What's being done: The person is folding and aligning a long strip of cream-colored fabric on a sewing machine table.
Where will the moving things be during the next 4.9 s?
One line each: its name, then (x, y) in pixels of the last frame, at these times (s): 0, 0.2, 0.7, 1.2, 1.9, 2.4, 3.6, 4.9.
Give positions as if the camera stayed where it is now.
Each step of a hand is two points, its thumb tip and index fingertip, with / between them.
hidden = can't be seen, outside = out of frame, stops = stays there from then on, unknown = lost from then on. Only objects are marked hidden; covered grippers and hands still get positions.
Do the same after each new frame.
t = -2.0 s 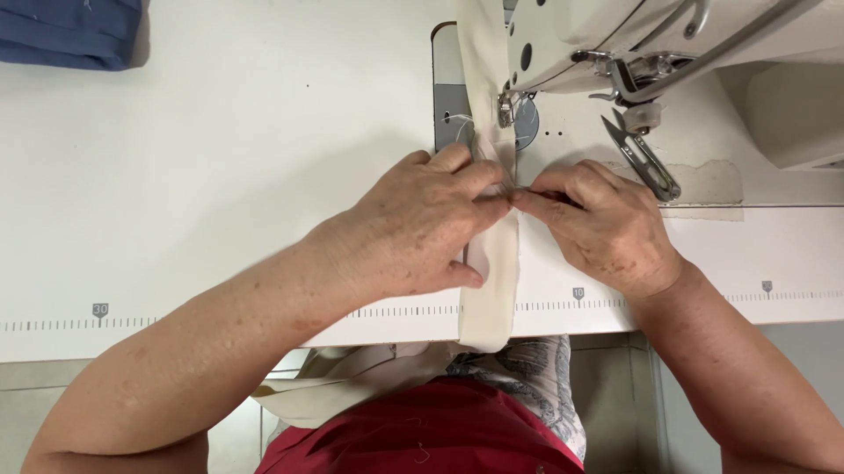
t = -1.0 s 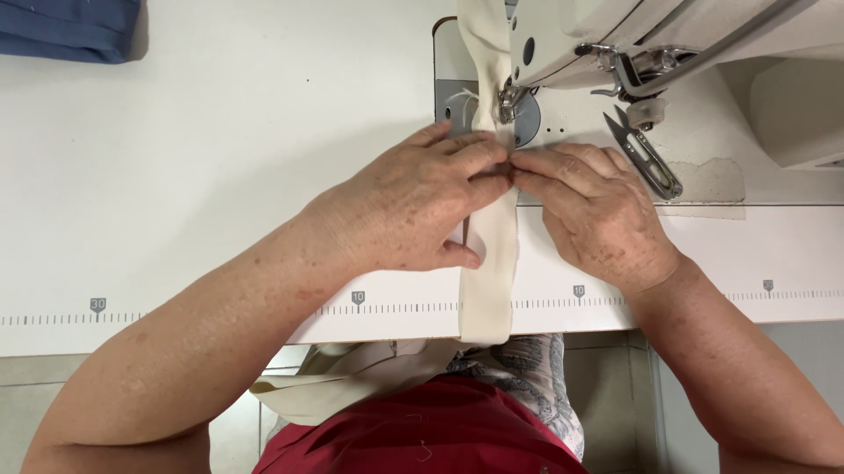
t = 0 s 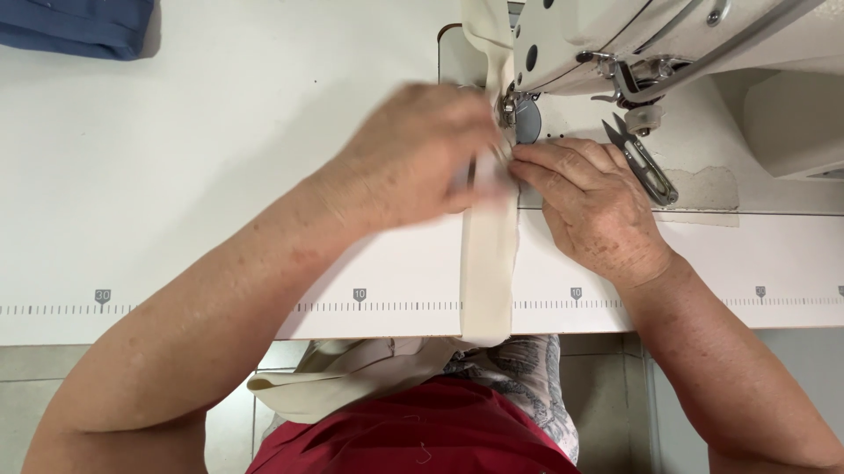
left hand: (508, 203)/(503, 150) (441, 69)/(458, 70) (495, 109)/(482, 100) (494, 106)/(476, 110) (498, 169)/(497, 162) (484, 204)/(494, 166) (478, 190)/(506, 143) (482, 185)/(485, 187)
right hand: (541, 173)/(514, 163) (546, 173)/(515, 164) (550, 180)/(517, 166) (546, 178)/(518, 166) (543, 180)/(517, 169) (543, 178)/(513, 164) (556, 170)/(516, 132) (564, 175)/(516, 156)

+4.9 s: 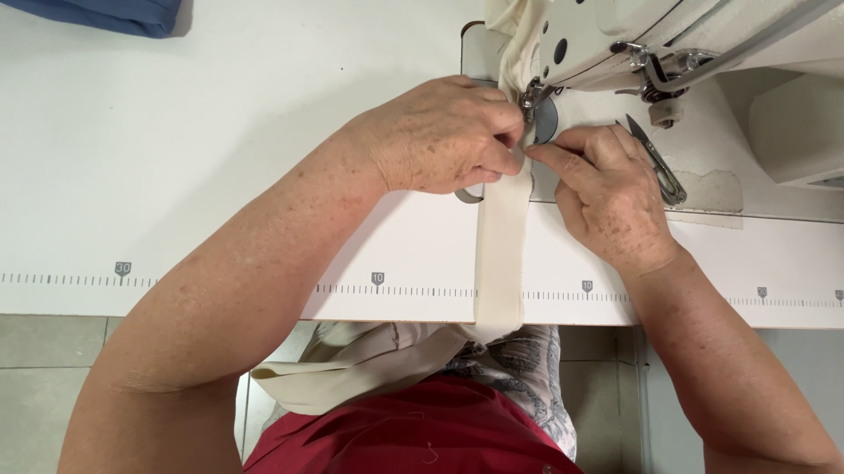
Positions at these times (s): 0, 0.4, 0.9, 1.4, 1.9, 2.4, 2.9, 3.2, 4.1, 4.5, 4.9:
long cream fabric strip: (502, 226) (505, 224) (505, 232) (506, 271) (508, 262) (505, 286) (506, 292) (506, 286) (506, 250) (509, 242) (509, 238)
left hand: (500, 175)/(503, 177) (505, 155)/(505, 157) (488, 152)/(513, 171) (512, 201)/(495, 207) (506, 212)/(499, 209) (501, 281)/(468, 245) (482, 321)/(468, 272) (480, 306)/(471, 262) (482, 261)/(485, 219) (483, 259)/(511, 195) (487, 246)/(511, 176)
right hand: (580, 168)/(536, 147) (579, 164)/(537, 131) (577, 267)/(567, 275) (481, 364)/(458, 365) (491, 364)/(459, 363) (478, 360)/(457, 363) (477, 360)/(459, 366) (480, 353)/(462, 358) (489, 360)/(469, 350) (484, 373)/(476, 359) (481, 375)/(474, 363)

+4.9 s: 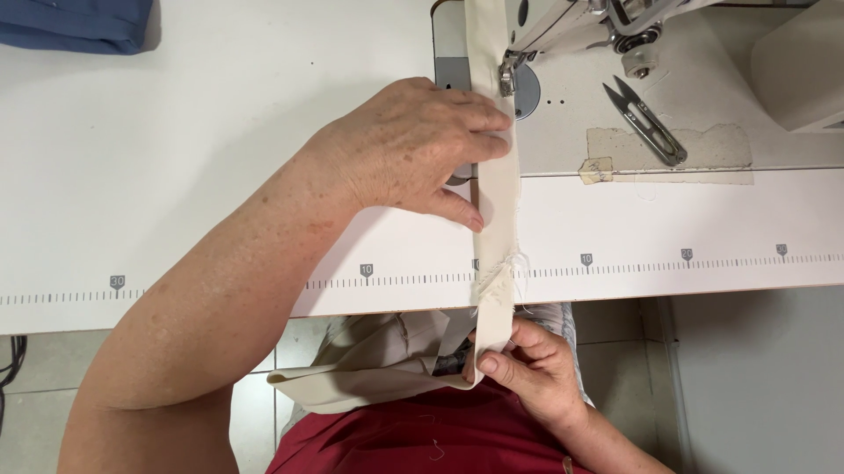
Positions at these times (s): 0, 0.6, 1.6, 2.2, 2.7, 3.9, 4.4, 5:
long cream fabric strip: (497, 217) (498, 217) (507, 266) (480, 268) (415, 210) (449, 196) (507, 258) (508, 242)
left hand: (475, 227)/(493, 153) (475, 213)/(497, 130) (478, 257)/(486, 234) (525, 208)/(526, 211) (519, 134)/(502, 169) (527, 200)/(489, 199) (469, 273)/(488, 261) (480, 382)/(485, 349)
right hand: (480, 361)/(473, 349) (483, 361)/(472, 350) (504, 369)/(493, 358) outside/(413, 422) (360, 397)/(359, 272) (494, 173)/(500, 167) (524, 299)/(507, 292) (506, 327)/(520, 316)

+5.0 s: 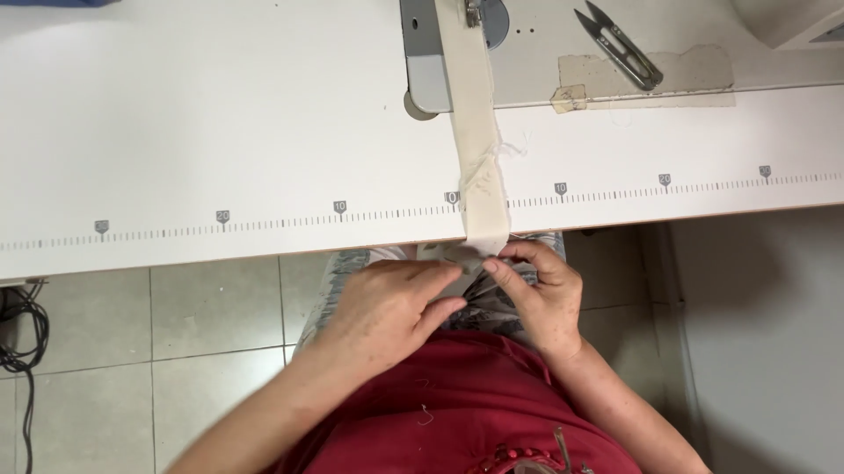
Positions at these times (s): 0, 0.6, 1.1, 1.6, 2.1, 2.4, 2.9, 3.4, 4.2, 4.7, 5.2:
long cream fabric strip: (481, 171) (485, 183) (488, 184) (480, 188) (479, 183) (479, 182) (480, 180) (479, 170) (483, 138) (478, 116) (474, 105)
left hand: (455, 303)/(460, 274) (475, 264)/(476, 259) (476, 271)/(476, 259) (470, 269)/(481, 277) (473, 264)/(483, 269) (465, 268)/(481, 280) (481, 269)/(484, 283) (475, 262)/(481, 280) (456, 315)/(501, 227) (446, 300)/(452, 239) (443, 298)/(454, 240)
right hand: (487, 262)/(500, 250) (491, 260)/(503, 254) (494, 285)/(503, 284) (477, 288)/(485, 283) (487, 285)/(486, 287) (486, 288)/(484, 290) (487, 280)/(482, 287) (491, 254)/(488, 250) (500, 256)/(497, 237) (523, 178)/(522, 123) (510, 213)/(491, 141)

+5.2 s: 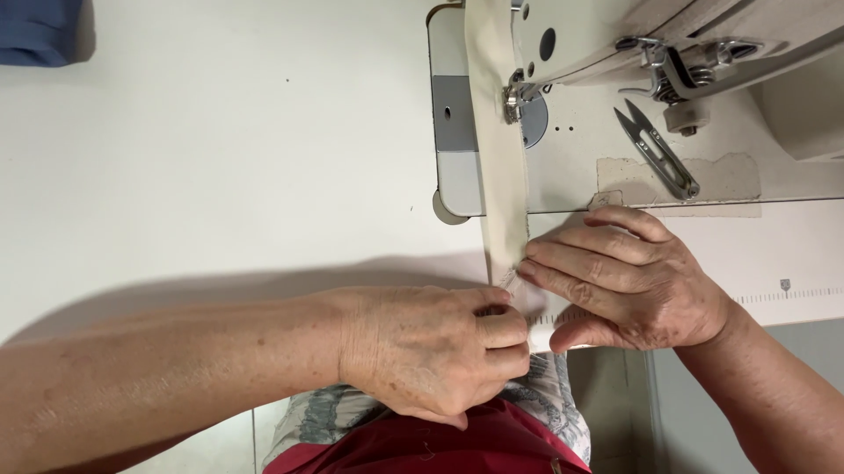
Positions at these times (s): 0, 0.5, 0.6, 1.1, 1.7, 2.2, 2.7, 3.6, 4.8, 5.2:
long cream fabric strip: (505, 217) (504, 211) (504, 211) (503, 203) (505, 194) (506, 189) (506, 186) (510, 182) (510, 178) (512, 235)
left hand: (465, 437)/(476, 364) (462, 456)/(482, 359) (460, 453)/(477, 357) (458, 436)/(478, 335) (469, 412)/(479, 310) (473, 396)/(491, 292) (478, 385)/(498, 271) (487, 363)/(504, 248) (484, 342)/(509, 220) (479, 331)/(508, 214)
right hand: (547, 353)/(528, 269) (544, 342)/(524, 265) (544, 343)/(524, 260) (544, 330)/(519, 239) (557, 319)/(518, 224) (557, 302)/(523, 198) (550, 279)/(527, 180) (545, 261)/(526, 157) (538, 243)/(523, 137) (537, 234)/(525, 127)

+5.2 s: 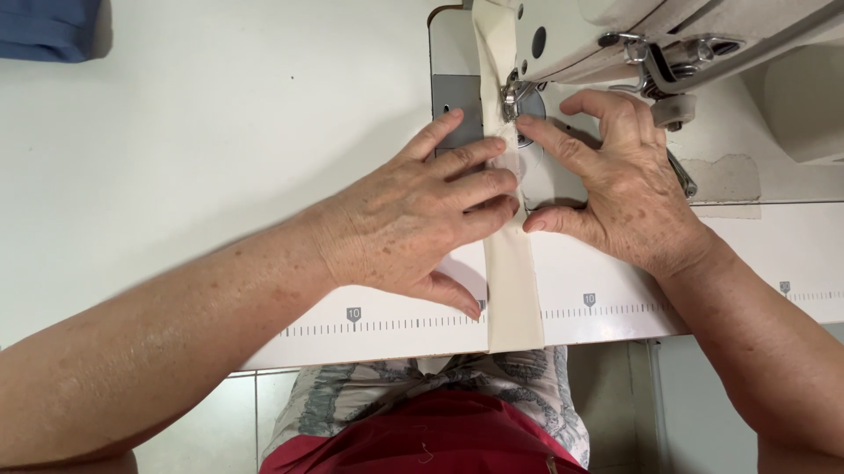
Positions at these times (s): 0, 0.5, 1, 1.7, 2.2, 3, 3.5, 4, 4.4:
long cream fabric strip: (509, 230) (505, 230) (505, 225) (504, 219) (502, 237) (496, 225) (497, 222) (505, 238) (510, 287)
left hand: (475, 324)/(505, 210) (470, 308)/(505, 201) (472, 298)/(506, 188) (478, 291)/(507, 160) (488, 321)/(503, 182) (485, 302)/(500, 169) (482, 291)/(498, 162) (483, 278)/(505, 176) (468, 343)/(478, 308)
right hand: (533, 230)/(523, 125) (535, 226)/(533, 115) (535, 230)/(518, 137) (546, 184)/(516, 179) (540, 197)/(516, 168) (532, 210)/(515, 147) (528, 212)/(515, 138) (636, 386)/(621, 373) (482, 375)/(492, 367)

